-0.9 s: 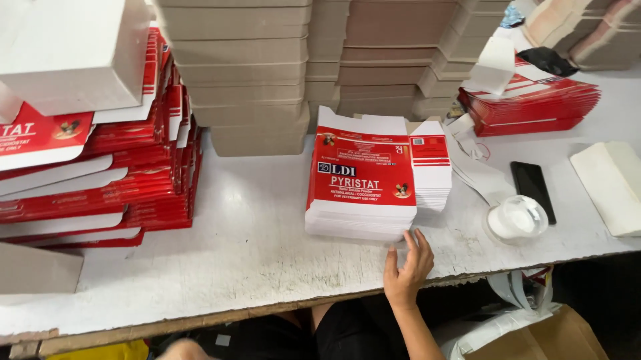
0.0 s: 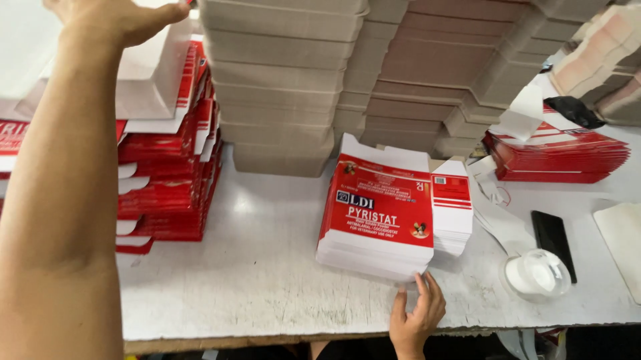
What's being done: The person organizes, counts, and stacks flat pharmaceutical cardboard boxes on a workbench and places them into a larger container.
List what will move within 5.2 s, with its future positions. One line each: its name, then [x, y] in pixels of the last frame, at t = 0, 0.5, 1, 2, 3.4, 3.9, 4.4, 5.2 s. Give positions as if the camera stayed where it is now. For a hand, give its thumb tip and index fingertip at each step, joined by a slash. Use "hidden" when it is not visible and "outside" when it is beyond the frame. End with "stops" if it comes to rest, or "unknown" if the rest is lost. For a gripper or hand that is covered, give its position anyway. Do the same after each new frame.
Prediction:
white wrapped rectangular block: [145, 70] [151, 52] [129, 180] [33, 299] [73, 290] stops
white wrapped rectangular block: [24, 60] [24, 60] [24, 60] [24, 60] [7, 80] outside outside outside
left hand: [180, 12]/outside [161, 43]/[104, 32] [146, 101]/[80, 72] [144, 286]/[26, 324] [49, 83]/outside unknown
right hand: [401, 290]/[418, 274] [401, 287]/[417, 269] [408, 290]/[423, 274] [414, 291]/[430, 275] [426, 292]/[446, 280] [428, 296]/[446, 280] [425, 280]/[441, 270] [426, 286]/[444, 275]

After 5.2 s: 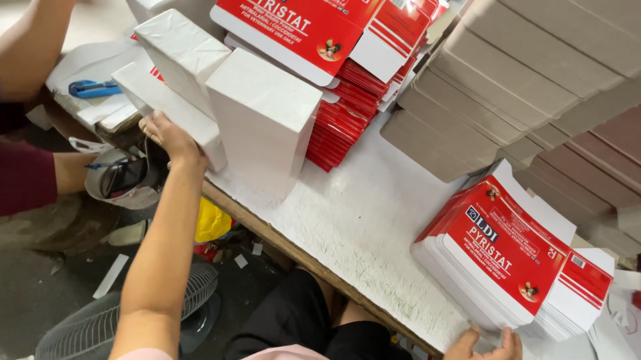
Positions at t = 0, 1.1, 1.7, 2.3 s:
left hand: [156, 113]/[153, 109] outside outside outside
right hand: [478, 329]/[506, 334] [462, 327]/[494, 331] [446, 342]/[475, 345] [459, 332]/[489, 333]

